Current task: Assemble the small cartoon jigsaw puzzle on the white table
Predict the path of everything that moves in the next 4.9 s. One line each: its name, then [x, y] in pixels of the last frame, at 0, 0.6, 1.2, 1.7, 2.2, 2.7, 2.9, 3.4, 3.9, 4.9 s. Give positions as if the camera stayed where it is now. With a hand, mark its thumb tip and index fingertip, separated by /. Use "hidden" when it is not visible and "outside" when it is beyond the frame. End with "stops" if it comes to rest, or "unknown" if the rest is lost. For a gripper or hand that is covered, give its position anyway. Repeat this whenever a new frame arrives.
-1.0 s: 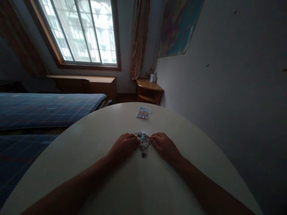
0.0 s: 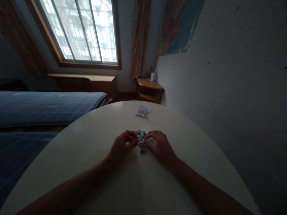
blue and orange jigsaw piece pair: hidden hidden hidden [147, 197] [147, 197] [147, 197] [147, 197] [147, 197] [148, 181] hidden
left hand: [138, 140]/[136, 138] [140, 143]/[137, 141] [140, 143]/[138, 142] [134, 138]/[133, 138] [123, 132]/[125, 133] [133, 145]/[134, 143] [132, 143]/[133, 145] [125, 133]/[125, 135] [125, 133]/[126, 134] [137, 150]/[137, 151]
right hand: [145, 141]/[145, 140] [141, 146]/[141, 145] [144, 144]/[144, 144] [147, 144]/[144, 142] [150, 144]/[148, 142] [151, 141]/[150, 141] [152, 138]/[150, 138] [155, 138]/[155, 138] [146, 178]/[144, 150] [146, 150]/[145, 150]

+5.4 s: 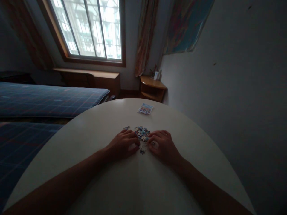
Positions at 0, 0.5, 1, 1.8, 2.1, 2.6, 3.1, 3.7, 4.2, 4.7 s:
left hand: [138, 147]/[139, 146] [140, 148]/[141, 149] [138, 145]/[140, 145] [137, 142]/[141, 139] [136, 137]/[139, 133] [134, 136]/[139, 130] [134, 135]/[139, 132] [135, 138]/[141, 136] [132, 134]/[135, 133] [137, 142]/[142, 138]
right hand: [150, 144]/[149, 144] [151, 143]/[150, 142] [148, 145]/[148, 145] [148, 143]/[146, 141] [148, 142]/[146, 140] [148, 142]/[145, 141] [150, 142]/[150, 142] [159, 133]/[157, 131] [148, 144]/[145, 143] [150, 140]/[147, 138]

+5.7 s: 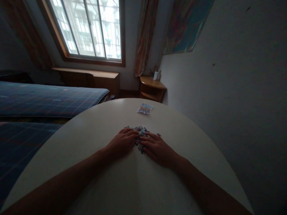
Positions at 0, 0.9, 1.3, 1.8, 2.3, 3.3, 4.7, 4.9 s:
left hand: [135, 139]/[140, 137] [135, 136]/[137, 137] [132, 133]/[135, 133] [133, 134]/[134, 134] [127, 132]/[129, 130] [128, 139]/[126, 140] [134, 147]/[131, 146] [135, 143]/[141, 135]
right hand: [145, 149]/[138, 143] [145, 151]/[138, 144] [144, 152]/[137, 145] [144, 154]/[138, 146] [145, 152]/[138, 145] [144, 150]/[139, 145] [142, 151]/[139, 135] [142, 151]/[139, 138]

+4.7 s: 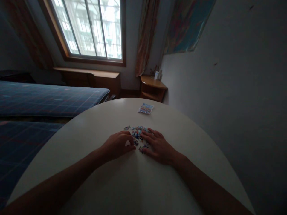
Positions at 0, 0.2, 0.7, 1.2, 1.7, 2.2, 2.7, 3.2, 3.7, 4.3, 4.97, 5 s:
pile of small jigsaw pieces: [139, 136] [141, 137] [142, 138] [142, 139] [143, 141] [145, 140] [145, 142] [145, 143] [144, 143] [146, 143] stops
left hand: [135, 147]/[132, 145] [136, 143]/[142, 134] [137, 145]/[142, 138] [140, 144]/[143, 134] [140, 142]/[142, 132] [142, 144]/[146, 137] [140, 140]/[142, 133] [138, 141]/[141, 133] [140, 144]/[143, 132] [141, 144]/[143, 131] [142, 147]/[145, 134] [141, 148]/[146, 134]
right hand: [143, 150]/[140, 135] [143, 151]/[140, 137] [146, 146]/[144, 145] [146, 144]/[145, 144] [150, 138]/[148, 137] [150, 136]/[147, 135] [144, 130]/[142, 127] [148, 129]/[146, 128] [145, 133]/[143, 130] [143, 129]/[139, 123] [150, 126]/[147, 125] [150, 127]/[147, 126]

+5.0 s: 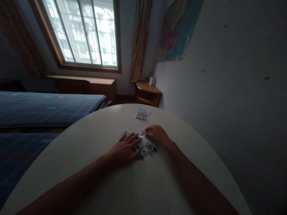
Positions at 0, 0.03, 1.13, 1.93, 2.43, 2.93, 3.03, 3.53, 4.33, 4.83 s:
pile of small jigsaw pieces: [145, 148] [145, 147] [143, 148] [138, 146] [144, 146] [145, 146] [145, 146] [144, 146] [139, 144] [138, 142]
left hand: [140, 153]/[143, 139] [140, 154]/[143, 140] [136, 146]/[138, 136] [137, 149]/[137, 135] [139, 150]/[139, 137] [140, 155]/[138, 138] [140, 157]/[138, 138] [139, 158]/[138, 138] [138, 151]/[136, 136] [136, 146]/[133, 135]
right hand: [147, 131]/[144, 130] [147, 132]/[145, 131] [143, 135]/[142, 135] [138, 153]/[139, 135] [157, 147]/[152, 144] [161, 146]/[156, 141] [162, 146]/[158, 143] [156, 147]/[155, 147] [147, 153]/[142, 145] [147, 157]/[145, 154]

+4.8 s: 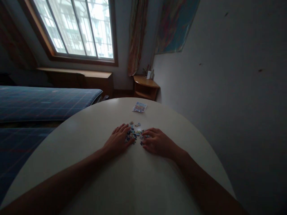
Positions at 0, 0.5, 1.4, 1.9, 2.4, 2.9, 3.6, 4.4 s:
left hand: [133, 138]/[131, 127] [130, 135]/[129, 127] [127, 133]/[128, 130] [129, 133]/[131, 132] [129, 133]/[130, 131] [132, 137]/[133, 136] [129, 134]/[133, 130] [124, 131]/[126, 129]
right hand: [144, 147]/[142, 145] [139, 157]/[135, 138] [140, 145]/[139, 133] [146, 139]/[144, 137] [147, 140]/[144, 140] [145, 140]/[143, 139] [144, 139]/[144, 139] [150, 137]/[149, 134]

